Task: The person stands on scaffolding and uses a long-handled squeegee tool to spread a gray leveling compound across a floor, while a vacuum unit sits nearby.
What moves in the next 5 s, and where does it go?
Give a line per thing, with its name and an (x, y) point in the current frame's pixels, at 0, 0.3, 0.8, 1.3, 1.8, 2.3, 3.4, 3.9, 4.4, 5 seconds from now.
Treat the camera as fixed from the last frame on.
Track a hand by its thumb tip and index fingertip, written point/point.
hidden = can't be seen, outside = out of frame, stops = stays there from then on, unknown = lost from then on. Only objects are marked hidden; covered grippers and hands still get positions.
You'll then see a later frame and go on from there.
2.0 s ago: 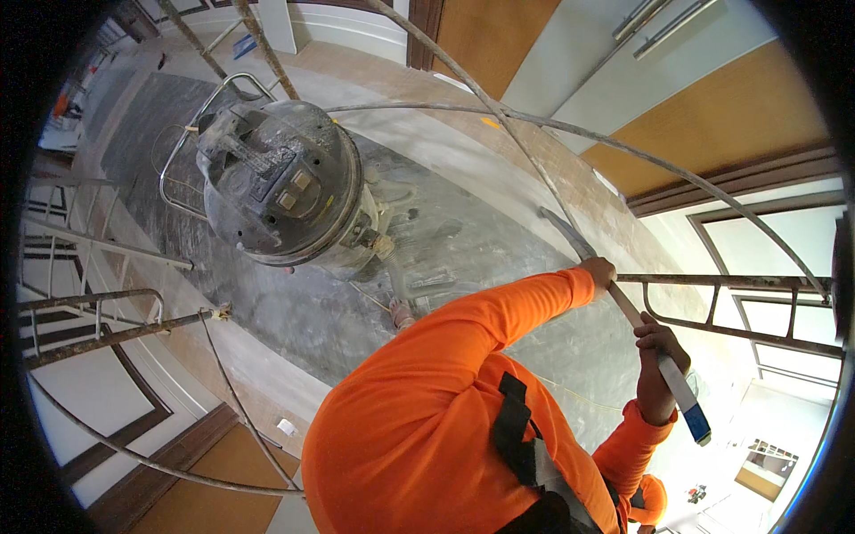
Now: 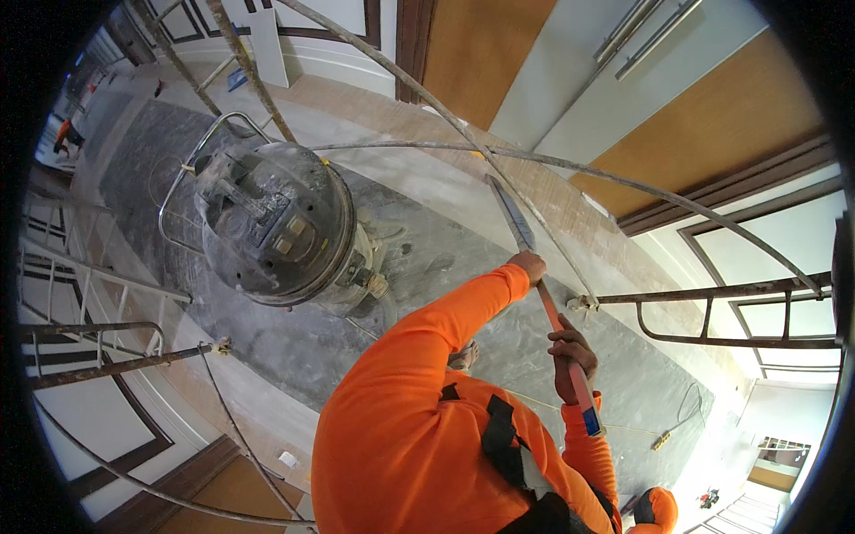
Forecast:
long metal strip with gray vacuum hose: (542, 291) (547, 283) (562, 331) (591, 372) (591, 377) (590, 370) (629, 417) (649, 486) (686, 403) (664, 352)
left hand: (529, 273)/(529, 271) (538, 273)/(538, 270) (554, 320)/(558, 316) (577, 365)/(586, 360) (573, 370)/(582, 368) (576, 360)/(584, 360) (604, 411)/(616, 415) (644, 490)/(654, 491) (661, 398)/(673, 401) (642, 352)/(642, 351)
right hand: (549, 345)/(548, 350) (564, 342)/(562, 347) (557, 386)/(552, 382) (600, 427)/(594, 424) (601, 450)/(600, 456) (587, 429)/(587, 435) (658, 524)/(659, 502) unknown

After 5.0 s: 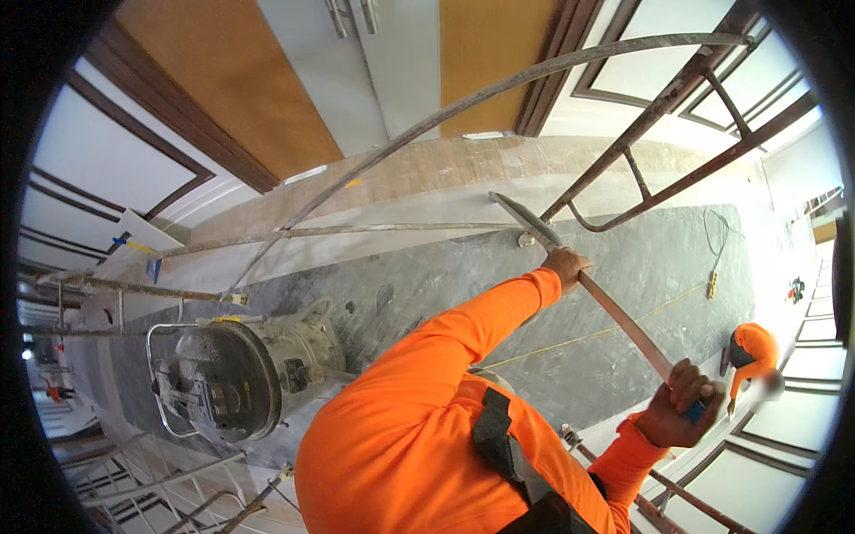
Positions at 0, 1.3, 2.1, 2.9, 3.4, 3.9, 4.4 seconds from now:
long metal strip with gray vacuum hose: (584, 279) (485, 250) (551, 202) (556, 188) (505, 188) (488, 180) (460, 184)
left hand: (583, 273)/(582, 271) (496, 260)/(504, 238) (549, 209)/(554, 200) (554, 202)/(556, 196) (501, 201)/(505, 190) (487, 194)/(495, 178) (463, 197)/(470, 182)
right hand: (722, 394)/(699, 402) (631, 381)/(610, 392) (686, 266)/(667, 286) (661, 248)/(648, 270) (649, 224)/(634, 244) (634, 205)/(621, 233) (603, 201)/(595, 230)

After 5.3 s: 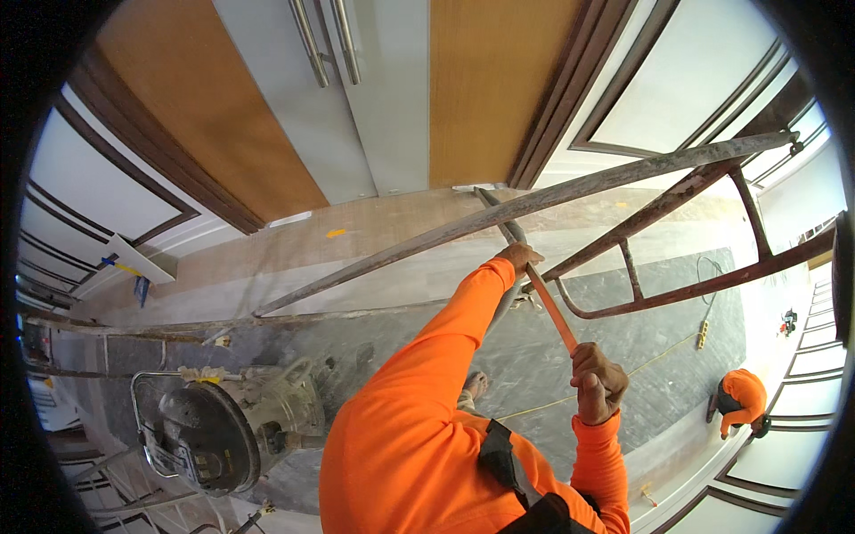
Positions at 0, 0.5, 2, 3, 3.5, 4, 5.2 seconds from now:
long metal strip with gray vacuum hose: (532, 274) (510, 269) (516, 320) (549, 303) (559, 285) (567, 273) (563, 277)
left hand: (534, 261)/(540, 259) (504, 264)/(517, 257) (528, 303)/(536, 295) (552, 294)/(562, 286) (561, 280)/(568, 274) (569, 266)/(567, 265) (561, 270)/(573, 262)
right hand: (589, 372)/(579, 385) (618, 371)/(605, 383) (546, 456)/(540, 460) (628, 428)/(614, 434) (611, 406)/(602, 409) (625, 372)/(612, 384) (625, 379)/(617, 392)

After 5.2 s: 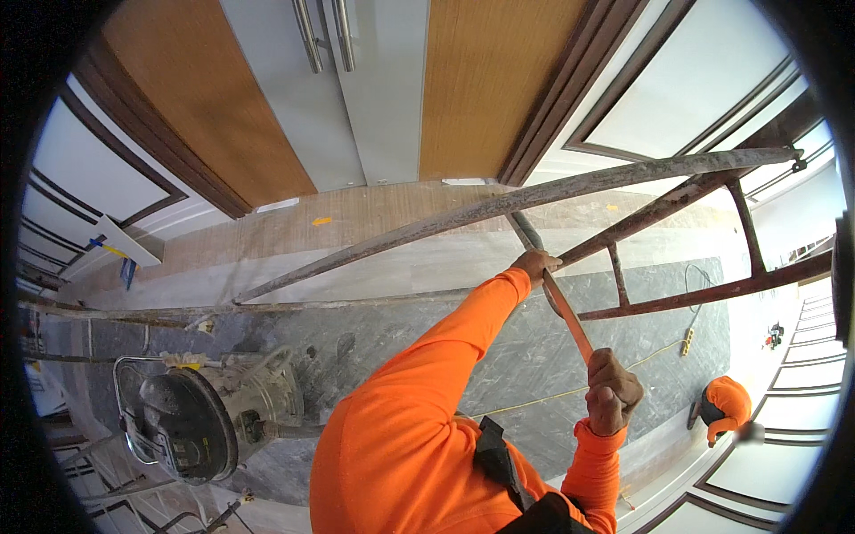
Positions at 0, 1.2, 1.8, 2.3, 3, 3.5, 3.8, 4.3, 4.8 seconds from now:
long metal strip with gray vacuum hose: (548, 278) (547, 289) (552, 294) (493, 316) (561, 306) (547, 298) (522, 310) (480, 329) (482, 342)
left hand: (547, 270)/(559, 262) (547, 277)/(557, 269) (548, 287)/(560, 279) (500, 302)/(503, 289) (559, 296)/(569, 288) (554, 293)/(559, 290) (540, 302)/(547, 298) (492, 314)/(505, 311) (498, 320)/(501, 316)
right hand: (606, 389)/(597, 400) (623, 412)/(612, 419) (628, 422)/(616, 426) (619, 463)/(605, 461) (615, 434)/(605, 439) (568, 411)/(558, 420) (542, 443)/(532, 450) (585, 496)/(560, 500) (598, 509)/(575, 514)

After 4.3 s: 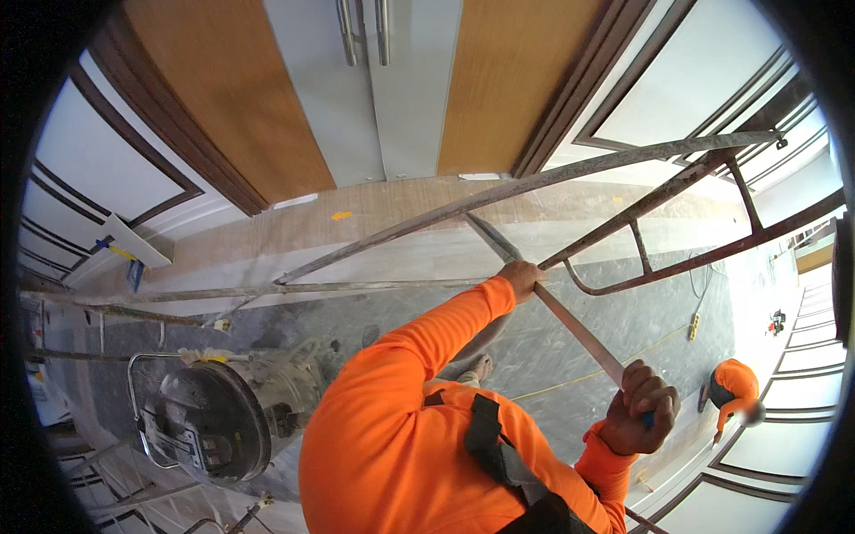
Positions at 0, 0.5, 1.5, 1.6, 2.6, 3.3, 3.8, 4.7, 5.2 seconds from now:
long metal strip with gray vacuum hose: (538, 290) (544, 299) (549, 309) (541, 309) (567, 312) (572, 330) (554, 339) (574, 328) (546, 350)
left hand: (534, 286)/(544, 283) (542, 289)/(544, 286) (536, 300)/(548, 291) (530, 300)/(542, 291) (562, 304)/(570, 291) (563, 324)/(568, 319) (546, 332)/(553, 322) (569, 328)/(579, 317) (541, 343)/(551, 334)
right hand: (667, 399)/(644, 412) (679, 410)/(658, 425) (714, 420)/(696, 398) (714, 428)/(694, 394) (682, 448)/(648, 425) (708, 460)/(683, 444) (696, 472)/(667, 463) (668, 489)/(640, 454) (680, 503)/(652, 494)

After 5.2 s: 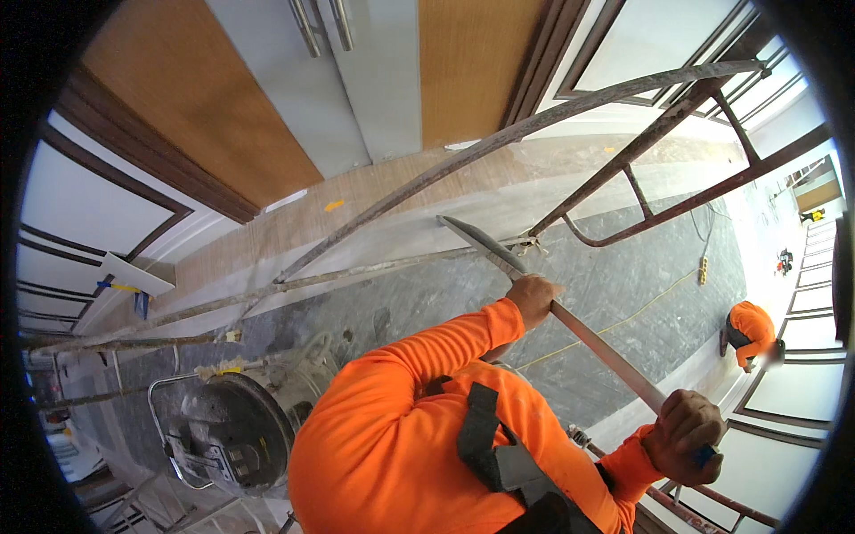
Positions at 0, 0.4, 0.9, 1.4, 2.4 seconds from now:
long metal strip with gray vacuum hose: (554, 307) (575, 290) (569, 307) (565, 311) (557, 292)
left hand: (549, 301)/(558, 291) (578, 283)/(586, 276) (566, 302)/(577, 293) (569, 300)/(574, 295) (562, 286)/(572, 275)
right hand: (712, 458)/(682, 450) (663, 450)/(637, 418) (711, 475)/(681, 458) (716, 471)/(683, 459) (764, 427)/(725, 426)

